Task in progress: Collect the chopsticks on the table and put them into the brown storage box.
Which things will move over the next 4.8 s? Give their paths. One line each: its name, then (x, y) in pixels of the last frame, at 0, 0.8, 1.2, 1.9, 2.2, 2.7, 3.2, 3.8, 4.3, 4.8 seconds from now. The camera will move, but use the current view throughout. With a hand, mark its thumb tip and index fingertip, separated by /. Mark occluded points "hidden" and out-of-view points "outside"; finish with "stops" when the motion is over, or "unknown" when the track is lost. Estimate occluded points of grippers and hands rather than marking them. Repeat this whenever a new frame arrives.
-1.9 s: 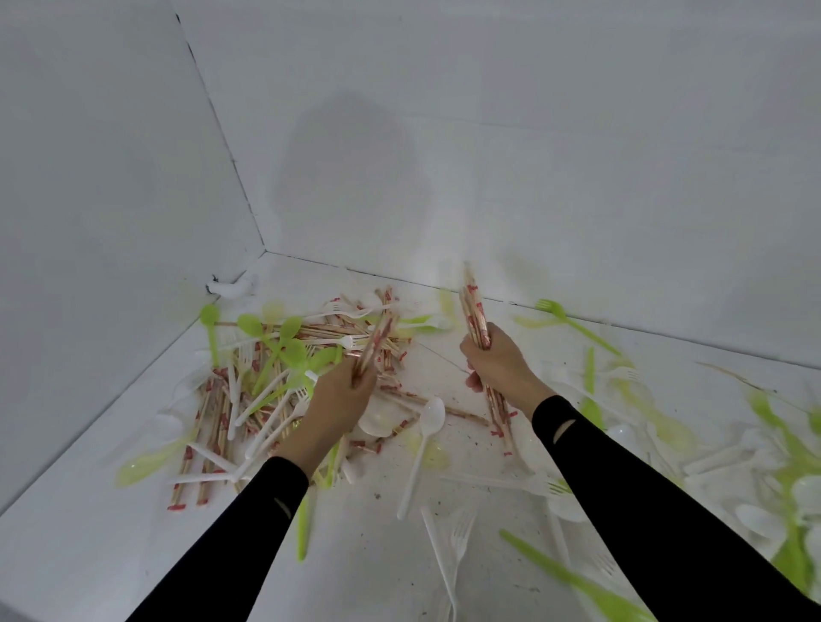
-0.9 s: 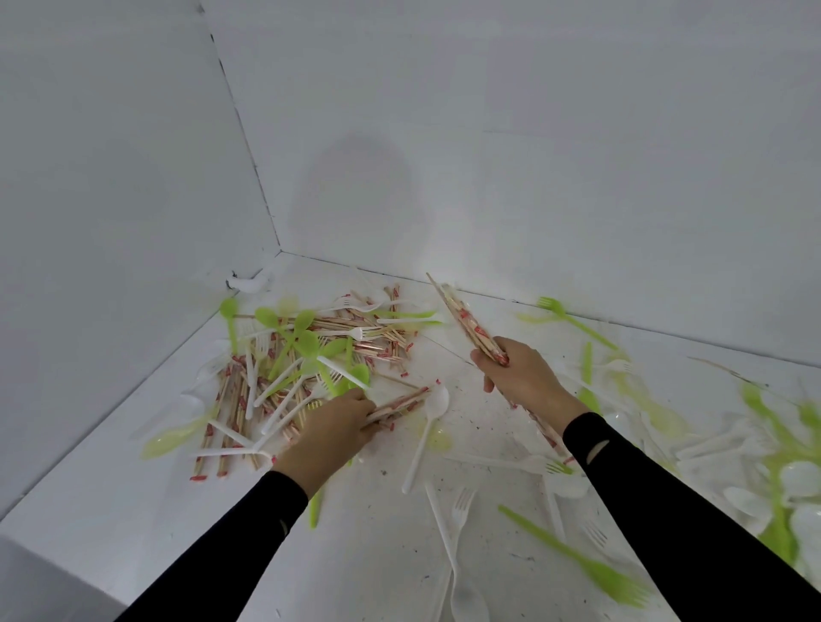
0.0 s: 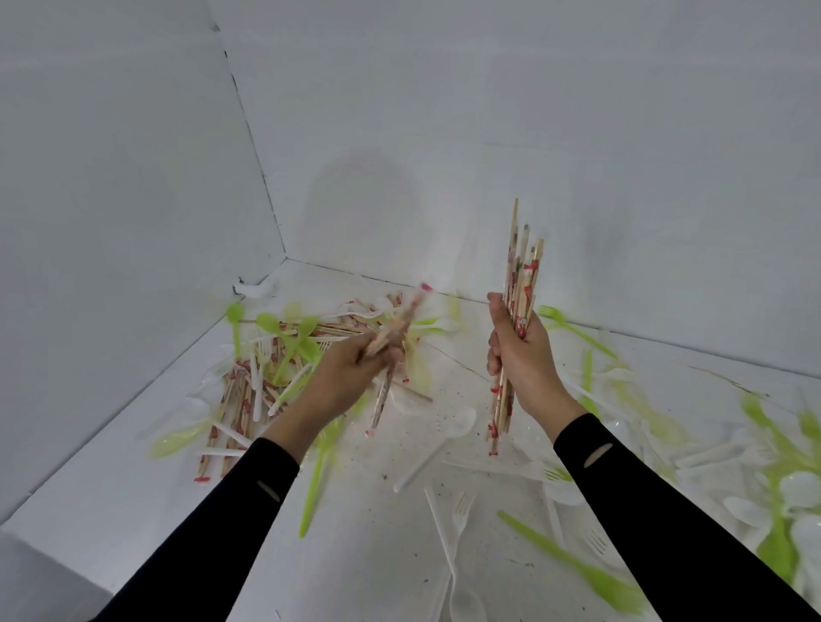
bundle of wrapped wooden chopsticks: (391, 333) (358, 373) (304, 353) (140, 388) (150, 414) (208, 383) (228, 390) (252, 390) (275, 358) (317, 329)
bundle of wrapped wooden chopsticks: (512, 331) (494, 339) (467, 386) (334, 414) (266, 452) (322, 411) (307, 410) (405, 374) (427, 370) (477, 384)
left hand: (397, 351)/(400, 357) (378, 382)/(382, 378) (330, 356)/(342, 345) (170, 370)/(187, 375) (158, 389)/(186, 385) (230, 395)/(226, 395) (241, 410)/(225, 405) (272, 385)/(251, 399) (301, 341)/(303, 363) (335, 323)/(339, 333)
right hand: (497, 297)/(487, 305) (475, 311)/(462, 329) (439, 368)/(445, 403) (328, 419)/(318, 410) (281, 452)/(238, 424) (318, 416)/(318, 406) (297, 418)/(306, 403) (375, 383)/(381, 385) (387, 352)/(378, 365) (434, 369)/(425, 384)

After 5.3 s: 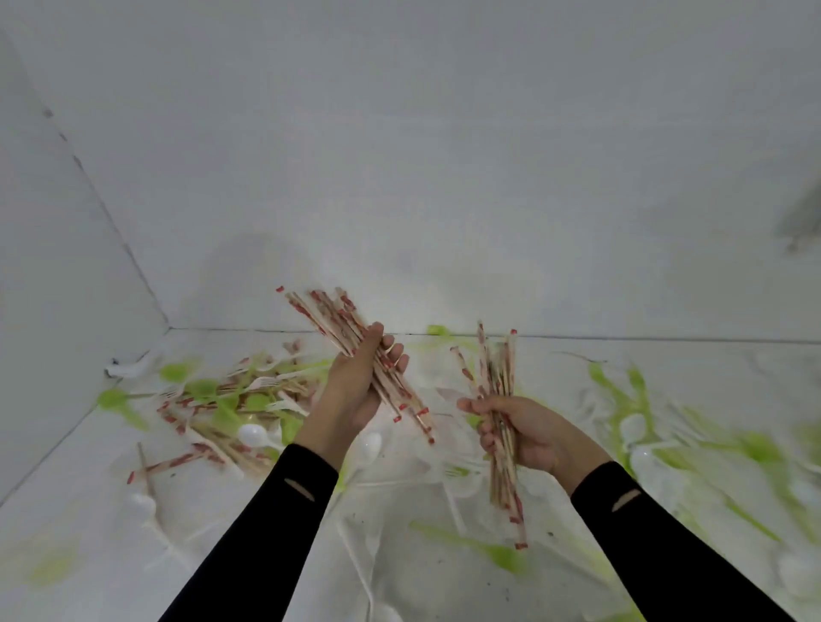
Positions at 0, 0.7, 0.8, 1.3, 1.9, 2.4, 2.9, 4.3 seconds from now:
bundle of wrapped wooden chopsticks: (362, 353) (719, 417) (786, 458) outside outside outside outside outside
bundle of wrapped wooden chopsticks: (499, 426) outside outside outside outside outside outside outside
left hand: (383, 328)/(383, 337) (763, 406)/(762, 432) (820, 439)/outside outside outside outside outside outside
right hand: (469, 413)/(458, 406) outside outside outside outside outside outside outside

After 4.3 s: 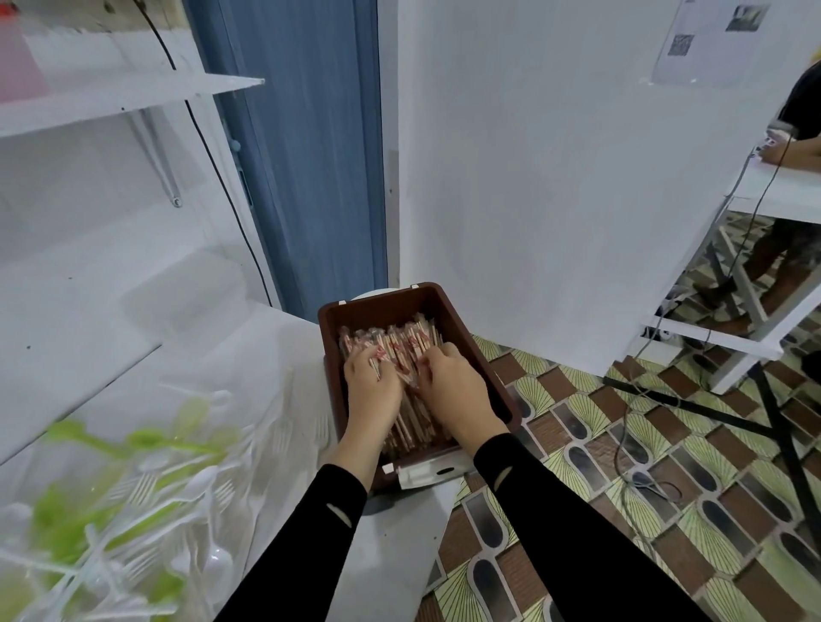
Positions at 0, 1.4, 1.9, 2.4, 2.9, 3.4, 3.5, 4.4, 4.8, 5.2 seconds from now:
left hand: (381, 359)/(379, 343) (394, 353)/(399, 339) (193, 565)/(208, 538) unknown
right hand: (423, 362)/(426, 360) (428, 357)/(429, 363) (260, 542)/(255, 534) unknown

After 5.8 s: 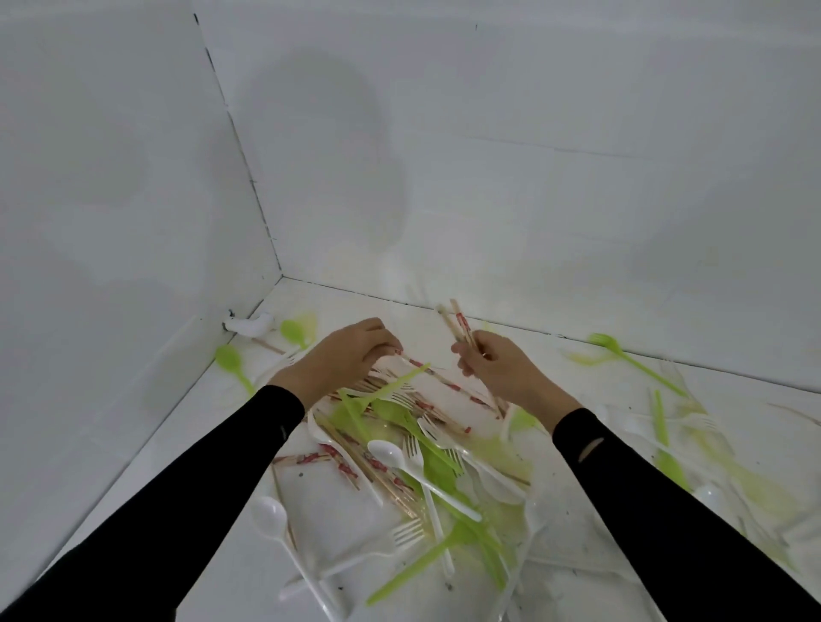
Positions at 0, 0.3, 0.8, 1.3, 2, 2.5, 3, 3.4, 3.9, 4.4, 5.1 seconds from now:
bundle of wrapped wooden chopsticks: (472, 349) (444, 346) (443, 400) (483, 376) (479, 368) (437, 385) (431, 379) (441, 398) (423, 393) (410, 396) (489, 386)
bundle of wrapped wooden chopsticks: hidden hidden hidden hidden hidden hidden hidden (311, 398) (300, 404) (299, 410) (311, 403)
left hand: (389, 345)/(398, 346) (396, 325)/(401, 307) (277, 369)/(306, 338) (278, 373)/(290, 356) (288, 380)/(302, 370) (341, 384)/(345, 380) (343, 364)/(340, 374) (350, 408)/(347, 390) (329, 408)/(339, 401) (314, 425)/(339, 409) (318, 415)/(338, 397)
right hand: (457, 343)/(460, 360) (429, 337)/(432, 351) (441, 405)/(453, 415) (484, 392)/(492, 400) (467, 365)/(456, 364) (433, 392)/(439, 403) (429, 392)/(441, 392) (384, 391)/(412, 397) (391, 389)/(393, 376) (372, 394)/(392, 388) (451, 348)/(464, 365)

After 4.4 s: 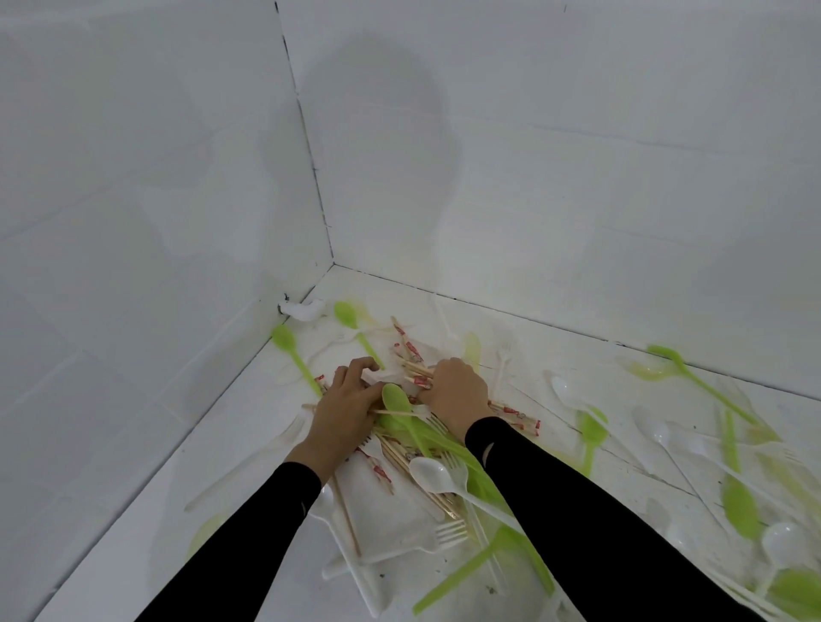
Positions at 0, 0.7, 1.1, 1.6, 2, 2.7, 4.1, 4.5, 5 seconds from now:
bundle of wrapped wooden chopsticks: (455, 391) (544, 389) (611, 392) (616, 482) (614, 474) (608, 399) (582, 488) (527, 435) (529, 431)
bundle of wrapped wooden chopsticks: (346, 395) (358, 389) (380, 359) (429, 371) (431, 430) (394, 420) (395, 421) (368, 391) (338, 465)
left hand: (360, 412)/(385, 398) (364, 402)/(385, 386) (388, 364)/(377, 348) (451, 388)/(445, 395) (450, 430)/(467, 417) (414, 399)/(422, 417) (414, 427)/(408, 420) (383, 400)/(367, 405) (349, 483)/(340, 468)
right hand: (418, 386)/(438, 382) (506, 347)/(518, 365) (578, 340)/(575, 379) (566, 465)/(586, 504) (576, 448)/(558, 462) (569, 388)/(585, 413) (581, 502)/(585, 491) (522, 436)/(513, 429) (511, 429)/(526, 430)

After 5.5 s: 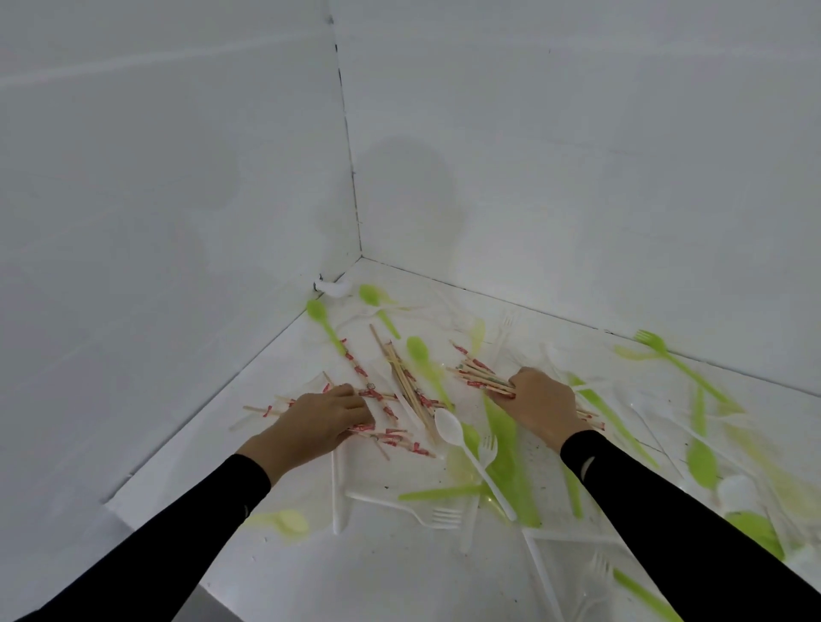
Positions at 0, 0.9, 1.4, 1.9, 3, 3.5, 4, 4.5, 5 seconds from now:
bundle of wrapped wooden chopsticks: (513, 390) (489, 342) (423, 386) (444, 368) (446, 376) (748, 463) outside hidden hidden
bundle of wrapped wooden chopsticks: (340, 422) (365, 403) (361, 406) (365, 408) (313, 325) (554, 359) outside hidden hidden
left hand: (358, 434)/(362, 433) (363, 405)/(376, 399) (366, 411)/(385, 397) (377, 401)/(385, 399) (321, 306)/(328, 301) (563, 329)/(568, 334) outside unknown
right hand: (488, 386)/(513, 401) (483, 347)/(490, 351) (406, 392)/(426, 388) (439, 383)/(445, 387) (444, 383)/(451, 387) (689, 443)/(708, 475) outside unknown

